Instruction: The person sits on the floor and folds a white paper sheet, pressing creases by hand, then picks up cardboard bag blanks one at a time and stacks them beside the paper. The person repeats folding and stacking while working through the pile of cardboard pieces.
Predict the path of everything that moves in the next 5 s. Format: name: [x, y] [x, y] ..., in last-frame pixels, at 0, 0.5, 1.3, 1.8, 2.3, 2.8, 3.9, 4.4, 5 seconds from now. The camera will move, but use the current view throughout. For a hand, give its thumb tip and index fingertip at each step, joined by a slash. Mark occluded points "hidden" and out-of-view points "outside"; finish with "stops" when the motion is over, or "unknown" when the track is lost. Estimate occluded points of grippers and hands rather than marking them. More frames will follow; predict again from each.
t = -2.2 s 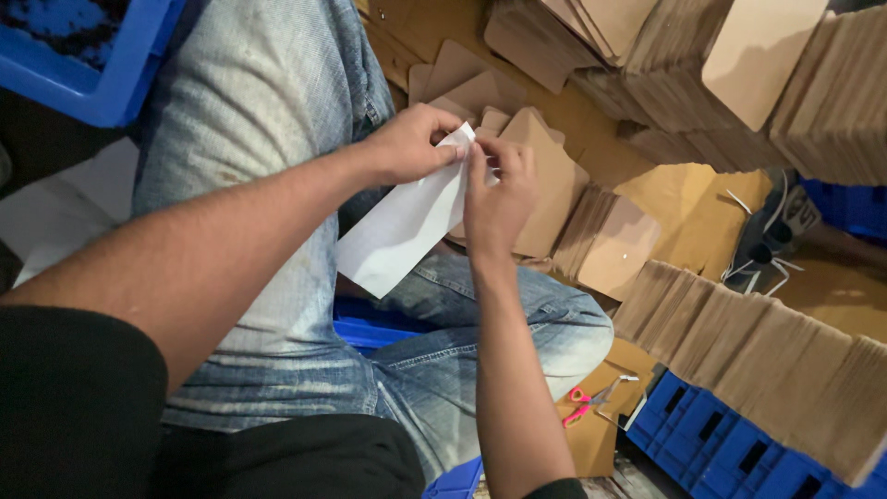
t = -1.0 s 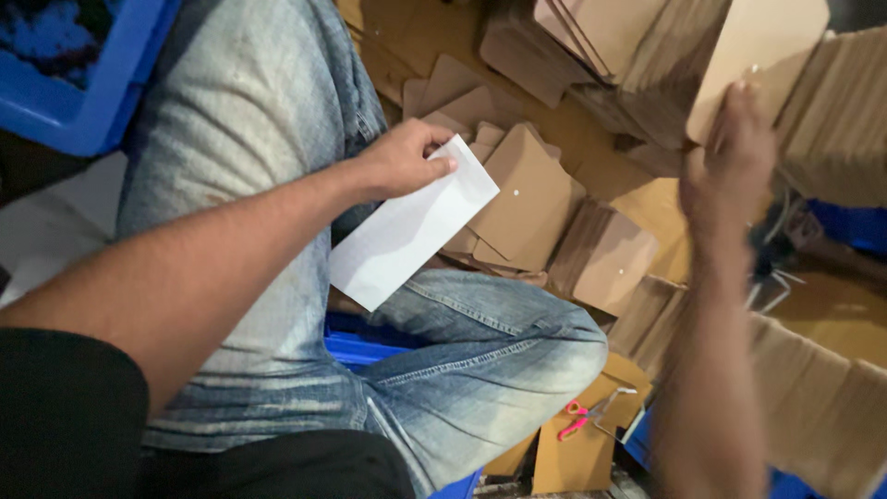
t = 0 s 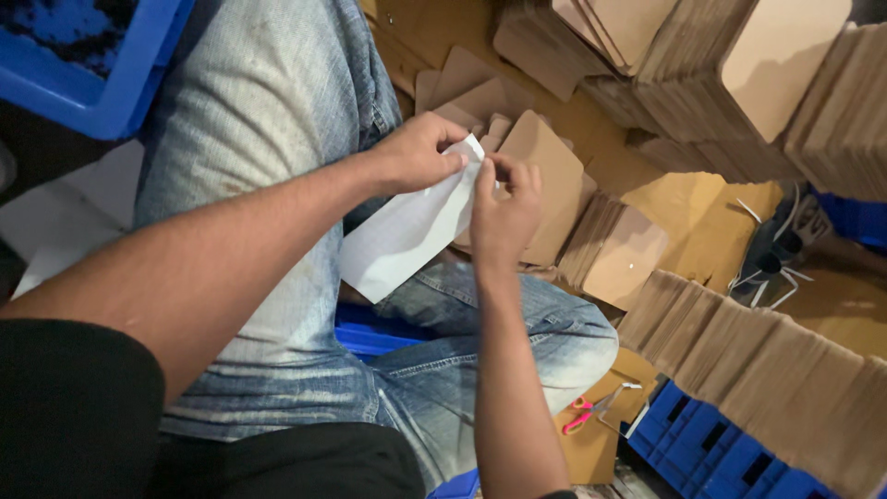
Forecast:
brown cardboard blank: [779, 60] [779, 60] [734, 183] [531, 182] [531, 182] [531, 182] [531, 182] hidden hidden
brown cardboard blank: hidden hidden [780, 60] [780, 60] [780, 60] [780, 60] [565, 173] [528, 182] [528, 182]
brown cardboard blank: hidden hidden hidden hidden hidden hidden [786, 69] [786, 69] [711, 202]
right hand: [486, 162]/[490, 159] [841, 35]/[830, 42] [644, 228]/[669, 210] [493, 175]/[503, 170] [485, 168]/[487, 167] [847, 24]/[825, 36] [573, 229]/[578, 212] [861, 202]/[872, 213] [648, 253]/[685, 224]

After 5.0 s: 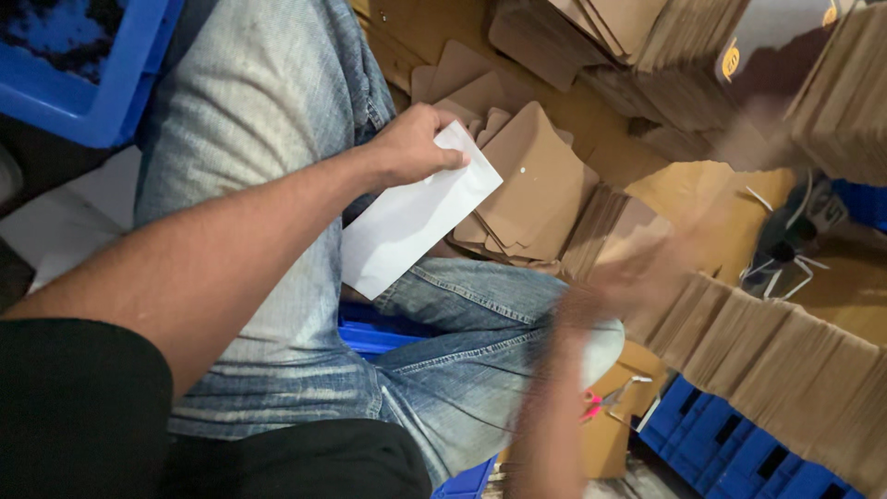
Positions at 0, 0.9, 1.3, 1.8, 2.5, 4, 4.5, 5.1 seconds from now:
brown cardboard blank: [714, 187] [536, 177] [536, 177] [536, 177] [536, 177] hidden hidden hidden
brown cardboard blank with printed side: [776, 46] [823, 72] [539, 179] stops
right hand: [651, 242]/[689, 212] [862, 133]/[884, 121] [808, 148]/[784, 136] [482, 157]/[488, 153] [488, 162]/[484, 164] [485, 225]/[503, 201] [483, 172]/[489, 168] [485, 171]/[486, 171]

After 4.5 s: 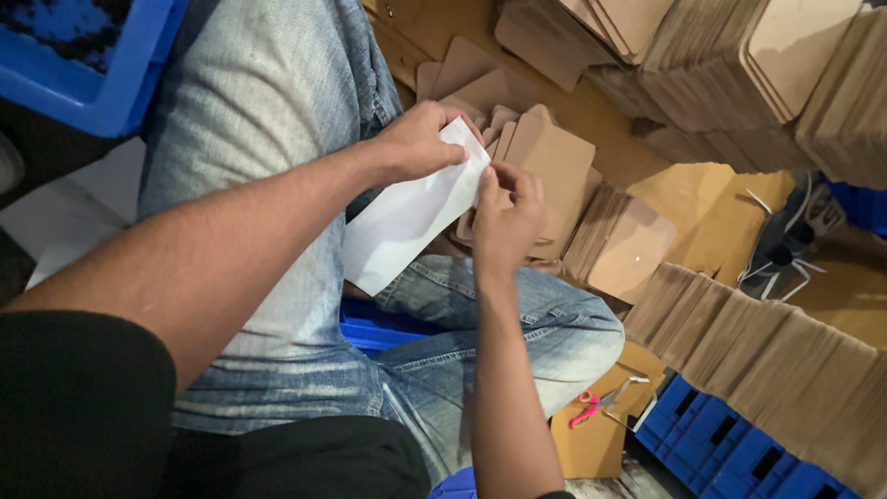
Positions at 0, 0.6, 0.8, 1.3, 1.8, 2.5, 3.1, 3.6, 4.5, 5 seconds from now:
brown cardboard blank: [801, 49] [801, 49] [801, 49] [801, 49] [741, 113] [662, 198] [539, 178] stops
right hand: [488, 171]/[493, 166] [489, 170]/[490, 169] [494, 172]/[490, 171] [753, 85]/[743, 96] unknown

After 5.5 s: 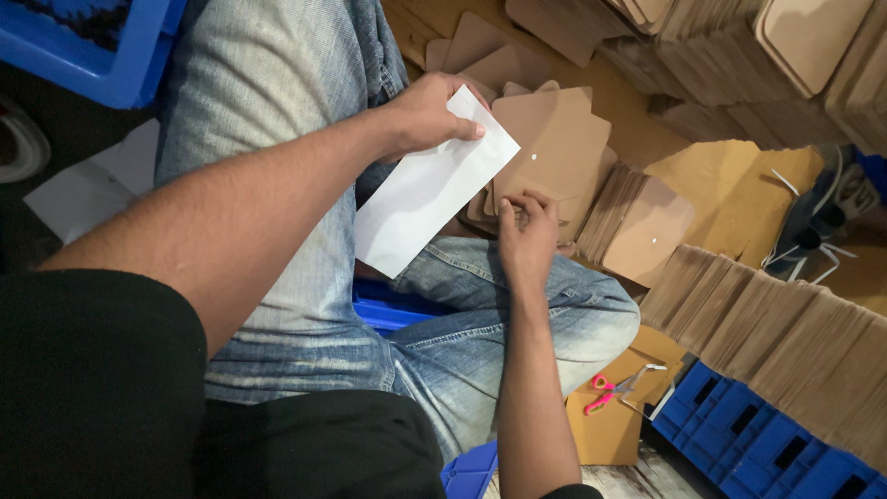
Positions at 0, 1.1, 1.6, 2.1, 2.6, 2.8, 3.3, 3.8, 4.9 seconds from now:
white paper sheet: [434, 184] [428, 195] [426, 196] [433, 195] [435, 198] [433, 200] [437, 201] [436, 198] [431, 211]
brown cardboard blank: [814, 37] [814, 37] [814, 37] [814, 37] [814, 37] outside [829, 72] [554, 166] [554, 166]
left hand: [481, 134]/[485, 118] [492, 152]/[494, 134] [486, 148]/[492, 139] [485, 149]/[492, 140] [483, 147]/[488, 135] [480, 147]/[487, 134] [484, 145]/[493, 133] [485, 145]/[498, 135] [491, 163]/[489, 154]
right hand: [506, 203]/[510, 200] [497, 154]/[504, 150] [507, 158]/[507, 154] [536, 152]/[529, 150] outside outside [767, 151]/[817, 110] [527, 195]/[533, 183] [513, 167]/[514, 165]

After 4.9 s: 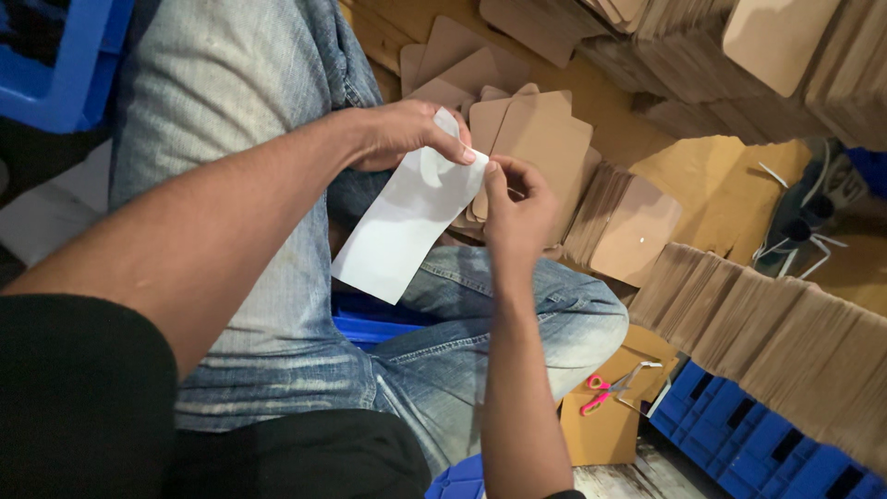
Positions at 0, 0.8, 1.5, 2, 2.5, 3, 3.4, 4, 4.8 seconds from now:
white paper sheet: [410, 212] [413, 213] [417, 213] [416, 208] [413, 213] [404, 226] [403, 231] [403, 229] [410, 225]
brown cardboard blank: [779, 39] [779, 39] outside [682, 177] [530, 156] stops
brown cardboard blank: hidden hidden hidden [777, 27] [777, 27] [777, 27] [777, 27] [777, 27] [777, 4]
left hand: [469, 160]/[468, 151] [472, 161]/[471, 151] [474, 159]/[474, 149] [473, 153]/[474, 141] [463, 161]/[473, 140] [471, 170]/[470, 159] [469, 173]/[467, 166] [458, 175]/[461, 171] [459, 172]/[464, 164]
right hand: [493, 164]/[494, 161] [589, 148]/[587, 152] outside [610, 223]/[652, 183] [494, 168]/[499, 162] [465, 154]/[470, 145] [467, 159]/[472, 150] [474, 160]/[474, 155] outside/[795, 7]

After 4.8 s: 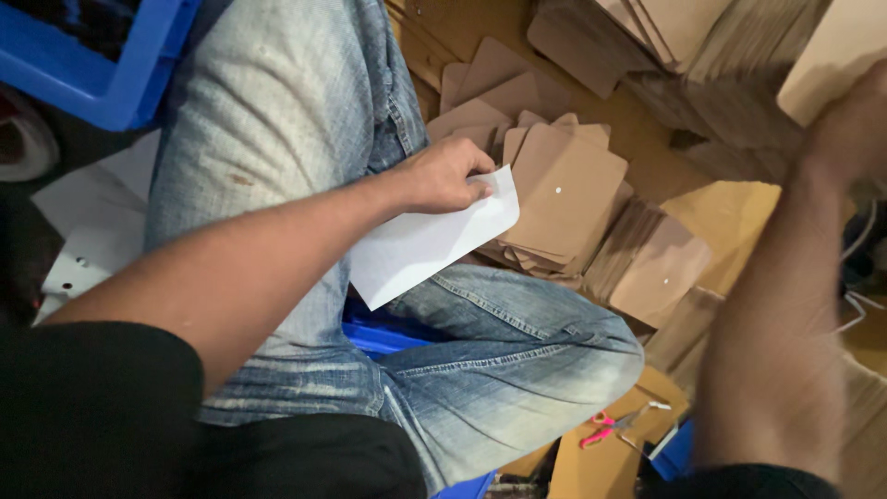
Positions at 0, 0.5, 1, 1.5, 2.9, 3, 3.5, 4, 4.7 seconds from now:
brown cardboard blank: [836, 58] [830, 95] [565, 188] [565, 188] [565, 188] [565, 188] hidden hidden hidden
brown cardboard blank: hidden hidden [846, 74] [846, 74] [834, 78] [864, 106] [570, 192] stops
brown cardboard blank: hidden hidden hidden hidden hidden [824, 103] [824, 103] [824, 103] [821, 55]
left hand: [487, 192]/[492, 183] [494, 183]/[495, 179] [495, 177]/[493, 170] [498, 184]/[499, 178] [486, 185]/[490, 175] [486, 184]/[491, 173] [489, 177]/[490, 167] [485, 193]/[487, 181] [479, 208]/[481, 198]
right hand: [855, 52]/[854, 61] [788, 158]/[832, 109] [530, 240]/[551, 219] [507, 184]/[515, 173] [775, 143]/[818, 99] [814, 179]/[866, 142] [522, 222]/[536, 206] [503, 194]/[506, 188] [869, 22]/[845, 18]

